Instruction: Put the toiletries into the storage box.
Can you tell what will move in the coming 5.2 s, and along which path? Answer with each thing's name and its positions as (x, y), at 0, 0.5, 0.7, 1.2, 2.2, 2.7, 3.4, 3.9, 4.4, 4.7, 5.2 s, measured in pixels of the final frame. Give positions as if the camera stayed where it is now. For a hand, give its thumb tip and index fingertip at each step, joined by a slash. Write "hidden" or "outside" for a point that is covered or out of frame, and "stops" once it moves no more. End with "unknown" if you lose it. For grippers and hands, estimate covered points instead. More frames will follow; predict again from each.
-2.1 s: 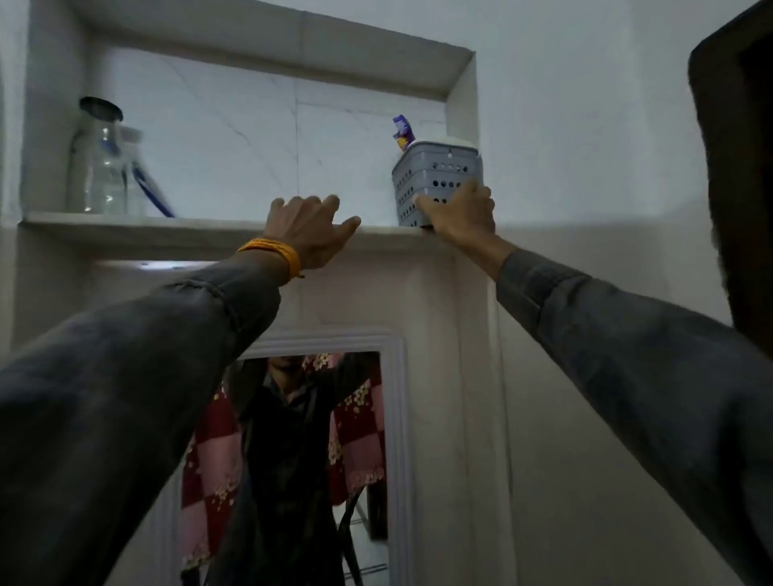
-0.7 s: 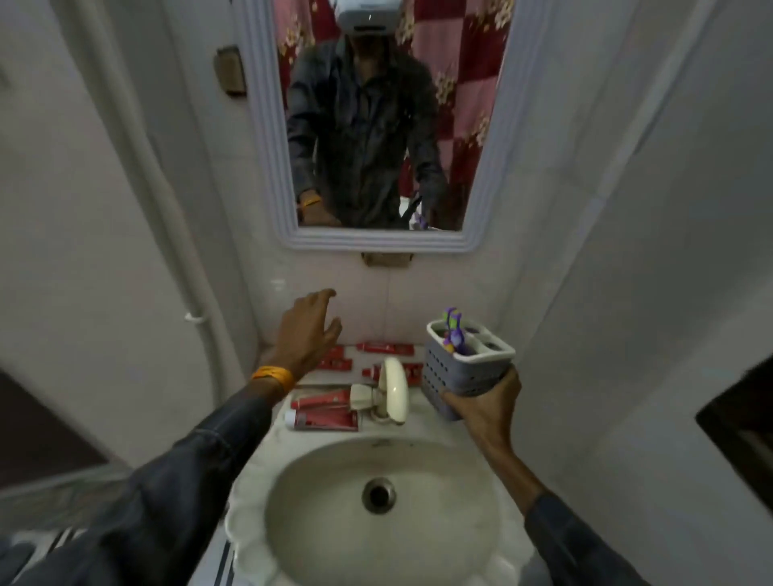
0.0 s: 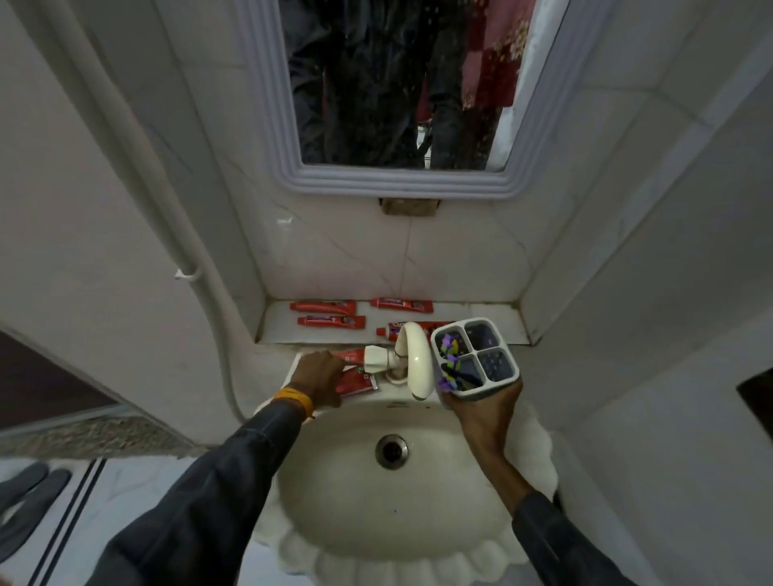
wide red toothpaste tube with white cap: (354, 384) (404, 272) (452, 301) (458, 347) hidden hidden hidden hidden hidden hidden hidden
small red toothpaste tube: (348, 356) (348, 356) (348, 356) (348, 356) (445, 316) hidden hidden hidden hidden hidden hidden
large red toothpaste tube: (408, 329) (408, 329) (408, 329) (408, 329) (408, 329) (408, 329) (422, 298) (485, 308) (481, 343) (481, 345) (483, 339)
small red toothpaste tube: (402, 304) (402, 304) (402, 304) (402, 304) (402, 304) (402, 304) (402, 304) (402, 304) (416, 296) (419, 304) (483, 263)
left hand: (336, 399)/(335, 371) (430, 280)/(415, 257) (464, 311)/(448, 299) (398, 303)/(396, 311) (453, 334)/(453, 322) (411, 305)/(411, 305) (412, 308)/(403, 311) (478, 322)/(474, 310) (406, 296)/(410, 290) (404, 315)/(404, 306) (480, 297)/(472, 283)
right hand: (434, 386)/(496, 366) (436, 387)/(496, 364) (435, 386)/(492, 360) (433, 387)/(490, 360) (439, 392)/(479, 349) (430, 392)/(493, 359) (433, 398)/(493, 362) (433, 390)/(483, 346) (432, 397)/(494, 359) (431, 400)/(492, 363) (436, 393)/(482, 351)

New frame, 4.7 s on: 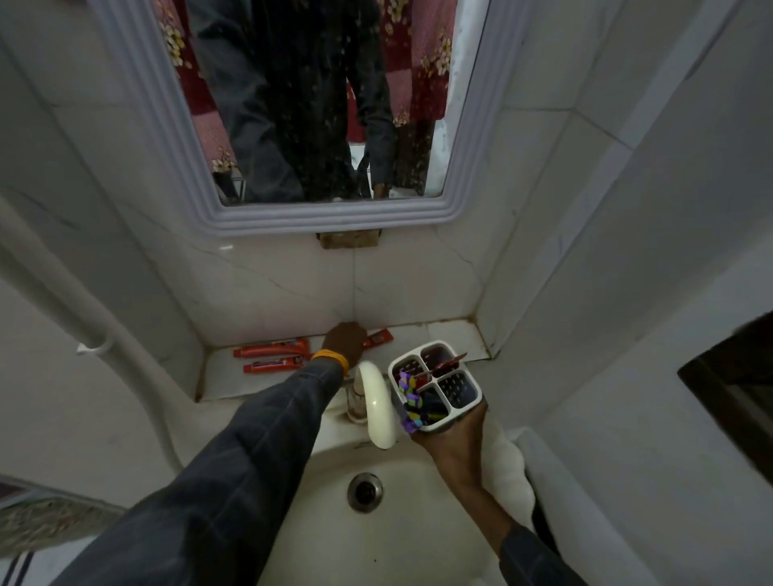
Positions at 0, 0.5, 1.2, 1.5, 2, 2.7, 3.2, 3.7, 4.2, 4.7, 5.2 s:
gray perforated storage box: (435, 388) (436, 389) (435, 387) (436, 392) (435, 387) (444, 401) (435, 386) (435, 387) (440, 399) (444, 400) (435, 386)
small red toothpaste tube: (372, 341) (441, 316) (441, 373) hidden hidden hidden hidden hidden hidden hidden hidden
small red toothpaste tube: (274, 365) (274, 365) (295, 368) (291, 363) (334, 332) (474, 396) (464, 397) (463, 395) hidden hidden hidden
small red toothpaste tube: (272, 349) (272, 349) (272, 349) (272, 349) (272, 349) (272, 349) (273, 351) (305, 345) (468, 370) (471, 388) (469, 391)
left hand: (360, 346)/(359, 336) (434, 326)/(424, 312) (298, 368)/(290, 356) (292, 363)/(284, 352) (365, 336)/(357, 326) (461, 389)/(460, 374) (287, 359)/(285, 339) (305, 362)/(296, 346) (469, 382)/(458, 355) (461, 366)/(459, 364) (356, 342)/(358, 340)
right hand: (398, 437)/(455, 386) (402, 431)/(443, 381) (396, 432)/(444, 384) (397, 433)/(453, 385) (398, 428)/(454, 380) (405, 424)/(442, 389) (397, 430)/(448, 384) (398, 429)/(452, 383) (399, 425)/(438, 379) (402, 427)/(445, 379) (399, 433)/(453, 383)

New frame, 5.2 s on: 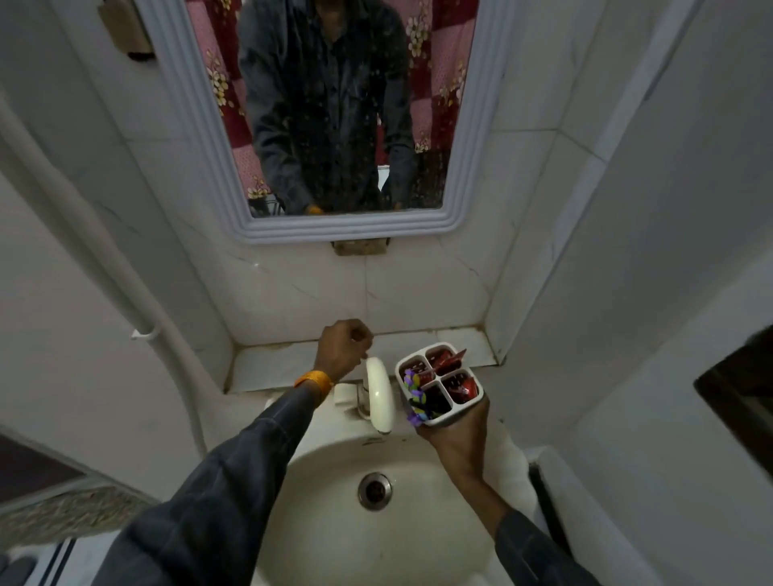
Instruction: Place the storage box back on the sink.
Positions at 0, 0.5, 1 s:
gray perforated storage box: (438, 385) (470, 330) (469, 313)
large red toothpaste tube: (448, 361) (485, 299) (482, 287)
small red toothpaste tube: (465, 387) (507, 332) (495, 309)
left hand: (366, 342)/(368, 341) (390, 300)/(384, 284) (417, 307)/(411, 279)
right hand: (403, 428)/(456, 384) (436, 344)/(495, 326) (430, 324)/(488, 326)

